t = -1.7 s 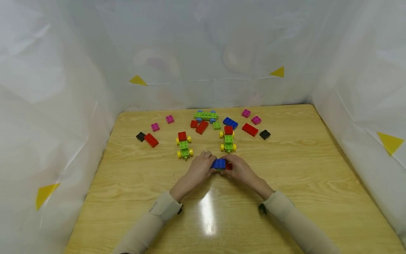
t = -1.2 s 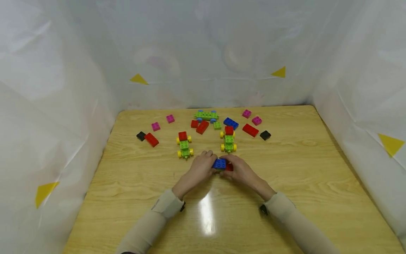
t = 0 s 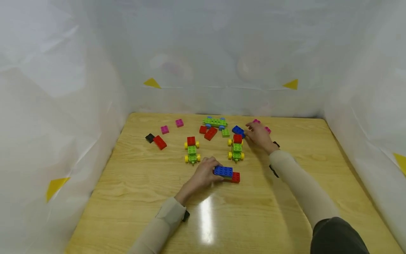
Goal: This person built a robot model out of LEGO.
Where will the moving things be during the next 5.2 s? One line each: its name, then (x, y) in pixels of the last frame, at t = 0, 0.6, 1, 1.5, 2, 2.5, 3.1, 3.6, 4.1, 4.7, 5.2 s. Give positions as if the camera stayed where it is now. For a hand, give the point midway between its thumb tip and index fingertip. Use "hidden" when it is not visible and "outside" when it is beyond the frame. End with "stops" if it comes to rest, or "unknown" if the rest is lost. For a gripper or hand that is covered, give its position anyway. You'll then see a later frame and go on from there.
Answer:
blue rectangular brick: (239, 131) (237, 130) (245, 125) (232, 144) (225, 169) stops
right hand: (247, 129) (242, 131) (249, 126) (237, 146) (229, 170) (228, 172) (224, 169) stops

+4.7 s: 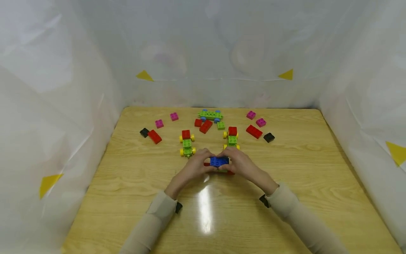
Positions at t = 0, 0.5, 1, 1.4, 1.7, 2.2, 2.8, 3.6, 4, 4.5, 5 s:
black square brick: (269, 138) (269, 138) (269, 138) (269, 138) (269, 137) (267, 144) (240, 165) (237, 170) stops
right hand: (220, 163) (219, 163) (242, 146) (268, 134) (271, 136) (268, 143) (242, 167) (238, 171) (237, 172) (237, 171) (229, 163)

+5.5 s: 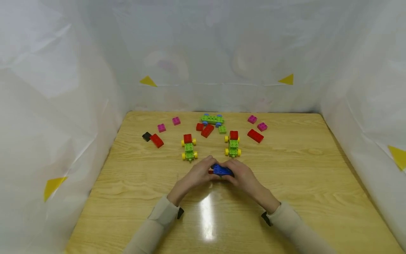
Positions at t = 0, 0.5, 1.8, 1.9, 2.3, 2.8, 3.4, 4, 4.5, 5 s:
black square brick: (147, 136) (147, 136) (148, 141) (157, 142) (196, 172) (202, 173) stops
left hand: (222, 172) (175, 141) (154, 140) (163, 143) (200, 172) (207, 174) stops

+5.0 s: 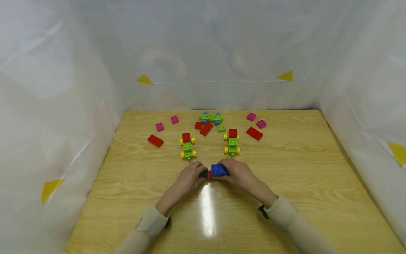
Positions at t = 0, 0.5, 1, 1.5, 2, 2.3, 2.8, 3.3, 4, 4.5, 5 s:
red, green and blue brick assembly: (217, 176) (219, 176) (219, 176) (219, 177) (219, 179) (218, 171) (211, 157) (205, 153) stops
blue rectangular brick: (220, 169) (223, 170) (223, 169) (223, 170) (223, 171) (223, 161) (216, 148) (208, 145) stops
black square brick: (204, 174) (205, 174) (204, 173) (205, 173) (205, 176) (202, 163) (195, 150) (188, 148) (187, 148) (189, 149) (190, 148)
green yellow-wheeled base with red brick: (187, 147) (187, 147) (187, 147) (187, 147) (188, 153) (188, 156) (191, 162) stops
left hand: (208, 175) (210, 174) (195, 151) (190, 134) (192, 142) (193, 145) (194, 149) (194, 149) (195, 150) stops
right hand: (221, 172) (224, 172) (223, 173) (223, 173) (223, 173) (221, 164) (213, 150) (206, 146) (203, 145) stops

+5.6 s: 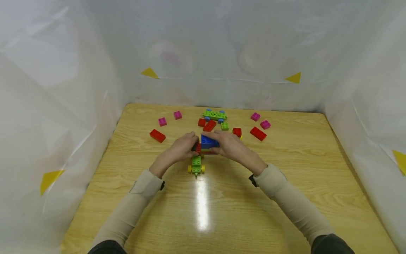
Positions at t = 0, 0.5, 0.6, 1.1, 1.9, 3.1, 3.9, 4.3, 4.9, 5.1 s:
green yellow-wheeled base with red brick: (237, 134) (237, 134) (237, 134) (237, 143) (232, 164) stops
right hand: (207, 143) (225, 127) (232, 126) (237, 133) (232, 152) (228, 151) stops

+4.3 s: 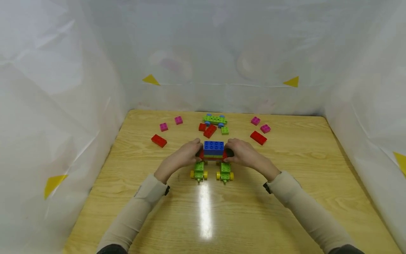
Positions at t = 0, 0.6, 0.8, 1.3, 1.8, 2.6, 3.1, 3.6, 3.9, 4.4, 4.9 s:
red rectangular brick: (258, 138) (258, 138) (258, 138) (258, 138) (258, 138) (258, 138) (258, 138) (258, 138) (256, 136) (256, 137) (248, 131)
right hand: (226, 157) (227, 157) (227, 157) (227, 157) (226, 156) (228, 158) (228, 158) (253, 136) (258, 136) (258, 137) (249, 131)

